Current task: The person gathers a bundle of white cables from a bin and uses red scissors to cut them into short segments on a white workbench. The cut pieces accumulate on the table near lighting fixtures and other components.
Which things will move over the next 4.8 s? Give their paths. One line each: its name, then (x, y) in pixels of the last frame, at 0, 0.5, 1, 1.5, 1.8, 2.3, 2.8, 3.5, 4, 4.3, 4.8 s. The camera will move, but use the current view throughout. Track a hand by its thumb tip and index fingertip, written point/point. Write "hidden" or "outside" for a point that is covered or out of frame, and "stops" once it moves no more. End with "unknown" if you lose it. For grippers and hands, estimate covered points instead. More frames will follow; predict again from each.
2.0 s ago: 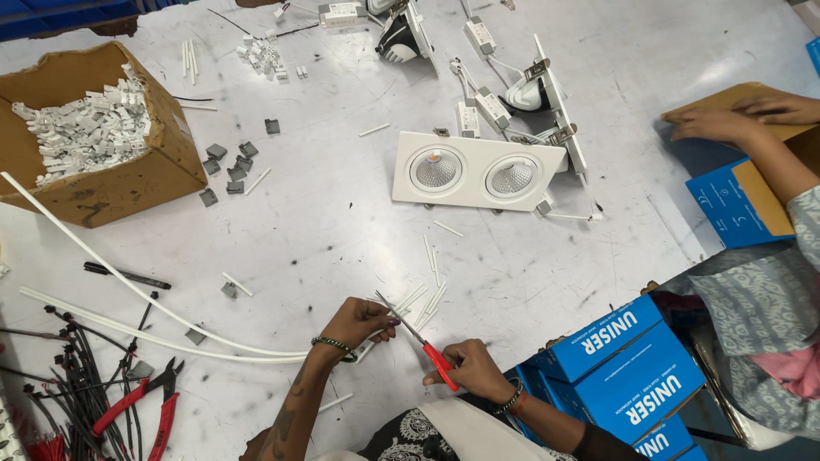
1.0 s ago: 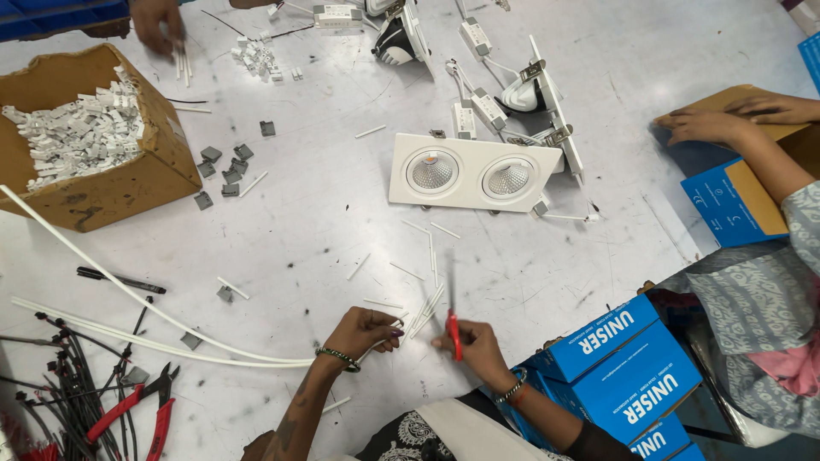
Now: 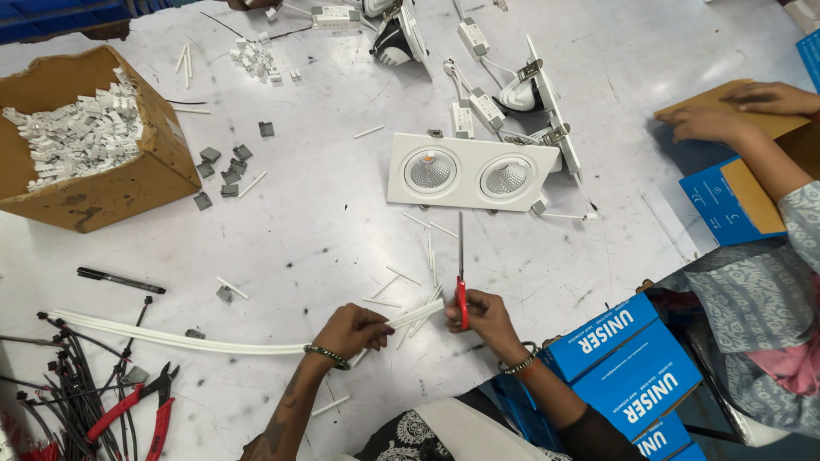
red-handled scissors: (461, 282) (430, 335) (422, 332) (422, 335) (425, 339) (424, 339) (424, 340) (425, 336) (450, 302) (472, 282) (450, 329)
bundle of long white cables: (246, 348) (241, 347) (247, 353) (241, 352) (238, 353) (234, 356) (233, 358) (234, 356) (251, 347) (276, 344) (274, 339)
left hand: (385, 327)/(390, 329) (377, 309)/(383, 312) (387, 314)/(392, 318) (383, 314)/(387, 316) (386, 318)/(387, 321) (392, 326)/(393, 334) (389, 328)/(389, 333) (390, 328)/(391, 333) (419, 327)/(419, 331) (398, 328)/(401, 330) (372, 294)/(380, 295)
right hand: (449, 313)/(450, 307) (431, 377)/(443, 368) (422, 374)/(446, 365) (424, 372)/(463, 368) (427, 376)/(459, 377) (428, 377)/(453, 375) (428, 377)/(465, 373) (429, 367)/(457, 367) (425, 324)/(423, 319) (444, 307)/(444, 305) (444, 365)/(454, 354)

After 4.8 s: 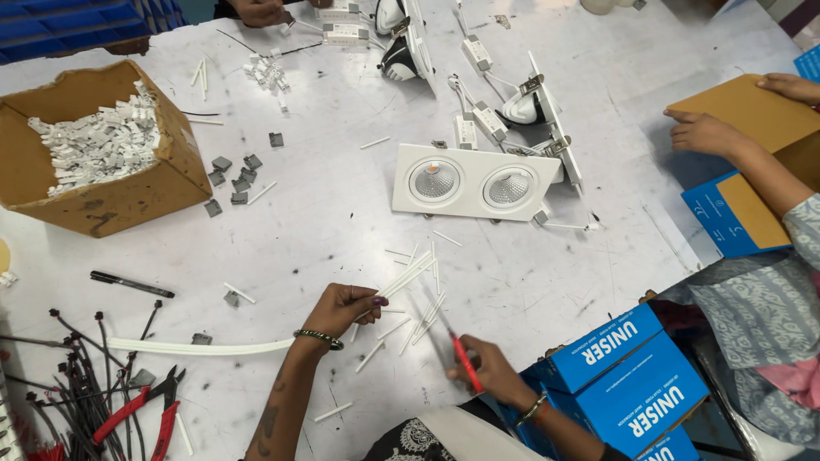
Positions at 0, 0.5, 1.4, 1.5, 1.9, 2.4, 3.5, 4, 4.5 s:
red-handled scissors: (454, 337) (433, 332) (432, 342) (431, 342) (428, 342) (521, 278) (479, 272) (481, 274) (465, 333)
bundle of long white cables: (279, 344) (286, 355) (276, 358) (272, 358) (259, 361) (253, 364) (308, 351) (306, 352) (295, 349)
left hand: (377, 301)/(385, 302) (394, 319)/(399, 324) (395, 330)/(397, 337) (397, 333)/(398, 339) (392, 331)/(391, 340) (379, 330)/(383, 330) (428, 309)/(432, 310) (408, 323)/(408, 327) (388, 301)/(392, 306)
right hand: (448, 373)/(457, 362) (428, 371)/(454, 367) (430, 379)/(457, 380) (430, 377)/(452, 379) (427, 375)/(462, 376) (500, 291)/(499, 297) (451, 293)/(447, 288) (454, 295)/(453, 292) (460, 368)/(465, 354)

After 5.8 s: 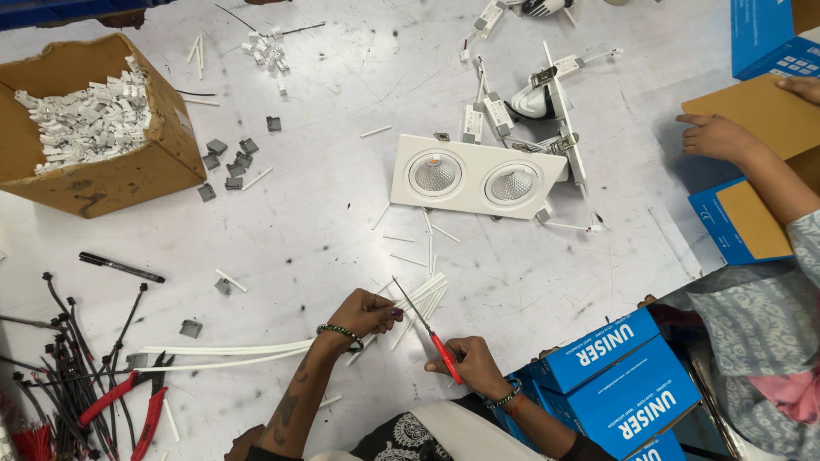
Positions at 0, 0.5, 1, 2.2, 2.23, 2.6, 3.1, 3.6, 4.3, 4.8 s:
red-handled scissors: (430, 333) (432, 339) (431, 336) (479, 312) (482, 312) (469, 303) (464, 368) (452, 294) (478, 295) (463, 347)
bundle of long white cables: (295, 348) (283, 351) (280, 354) (282, 355) (285, 356) (295, 364) (271, 378) (289, 373) (312, 370) (278, 382)
left hand: (399, 311)/(399, 320) (397, 313)/(396, 322) (401, 319)/(401, 327) (410, 325)/(413, 331) (413, 326)/(416, 334) (425, 332)/(427, 341) (382, 327)/(390, 328) (399, 331)/(405, 333) (400, 342)/(402, 347) (388, 305)/(393, 313)
right hand: (427, 367)/(456, 371) (430, 372)/(451, 380) (430, 370)/(457, 373) (444, 336)/(452, 336) (444, 335)/(450, 333) (436, 327)/(437, 321) (455, 402)/(460, 391) (424, 318)/(422, 306) (453, 322)/(453, 317) (458, 387)/(472, 379)

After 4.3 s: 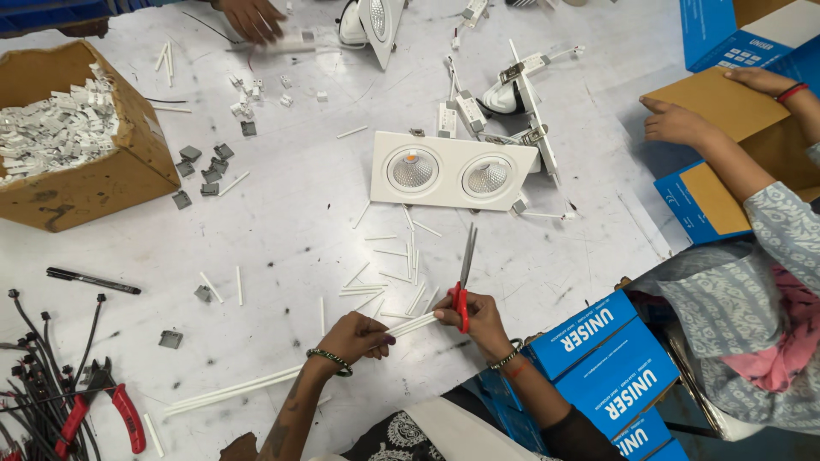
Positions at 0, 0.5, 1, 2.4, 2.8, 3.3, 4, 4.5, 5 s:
red-handled scissors: (463, 286) (450, 338) (433, 334) (429, 342) (428, 338) (443, 327) (456, 291) (458, 301) (422, 326)
bundle of long white cables: (300, 371) (265, 385) (287, 378) (287, 368) (284, 366) (275, 370) (315, 362) (280, 360) (280, 373)
left hand: (388, 337)/(390, 343) (374, 301)/(379, 309) (396, 319)/(396, 331) (392, 320)/(391, 331) (394, 324)/(393, 334) (385, 326)/(383, 335) (407, 333)/(410, 336) (372, 299)/(380, 301) (382, 301)/(389, 307)
right hand: (439, 314)/(439, 309) (448, 378)/(461, 369) (434, 374)/(451, 366) (429, 374)/(449, 380) (429, 367)/(447, 374) (436, 357)/(446, 361) (433, 321)/(432, 315) (448, 338)/(458, 335) (424, 369)/(441, 362)

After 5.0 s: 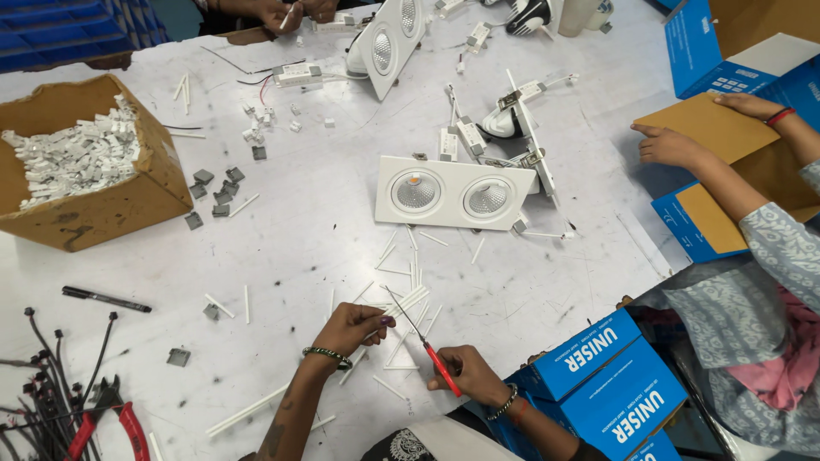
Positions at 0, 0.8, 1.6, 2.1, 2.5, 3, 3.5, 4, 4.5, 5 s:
red-handled scissors: (425, 343) (423, 350) (426, 356) (426, 357) (445, 328) (449, 317) (456, 301) (434, 354) (426, 346) (423, 350)
bundle of long white cables: (284, 391) (296, 396) (301, 386) (311, 394) (312, 397) (326, 387) (299, 391) (376, 301) (288, 407) (285, 409)
left hand: (386, 318)/(393, 325) (397, 329)/(401, 334) (395, 332)/(397, 341) (408, 345)/(409, 354) (406, 350)/(408, 355) (420, 355)/(403, 310) (387, 346)/(391, 350) (365, 315)/(373, 320) (395, 331)/(397, 337) (387, 336)/(392, 341)
right hand: (428, 387)/(445, 380) (423, 389)/(443, 382) (428, 392)/(459, 391) (427, 392)/(457, 390) (436, 357)/(442, 363) (424, 350)/(422, 346) (436, 328)/(438, 321) (431, 397)/(446, 377) (425, 388)/(454, 376) (425, 388)/(458, 381)

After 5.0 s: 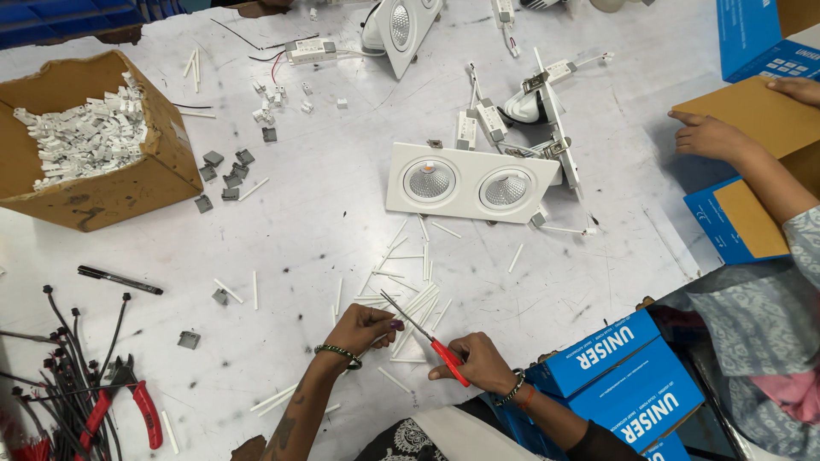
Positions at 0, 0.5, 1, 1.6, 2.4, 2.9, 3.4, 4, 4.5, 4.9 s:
red-handled scissors: (432, 339) (430, 345) (431, 345) (448, 327) (476, 301) (459, 336) (437, 347) stops
bundle of long white cables: (293, 391) (296, 390) (307, 387) (312, 382) (412, 340) (380, 298) (408, 325) (398, 326) stops
left hand: (396, 323)/(401, 328) (396, 324)/(399, 329) (405, 331)/(409, 336) (406, 330)/(411, 335) (400, 345)/(403, 351) (372, 309)/(382, 315) (402, 332)/(406, 340) (402, 331)/(405, 338) (407, 335)/(407, 344) (401, 333)/(401, 341)
right hand: (432, 378)/(466, 372) (429, 379)/(462, 382) (434, 378)/(453, 386) (436, 355)/(444, 359) (451, 324)/(450, 319) (456, 365)/(460, 366) (436, 386)/(462, 378) (435, 385)/(463, 386) (436, 385)/(454, 389) (434, 383)/(462, 385)

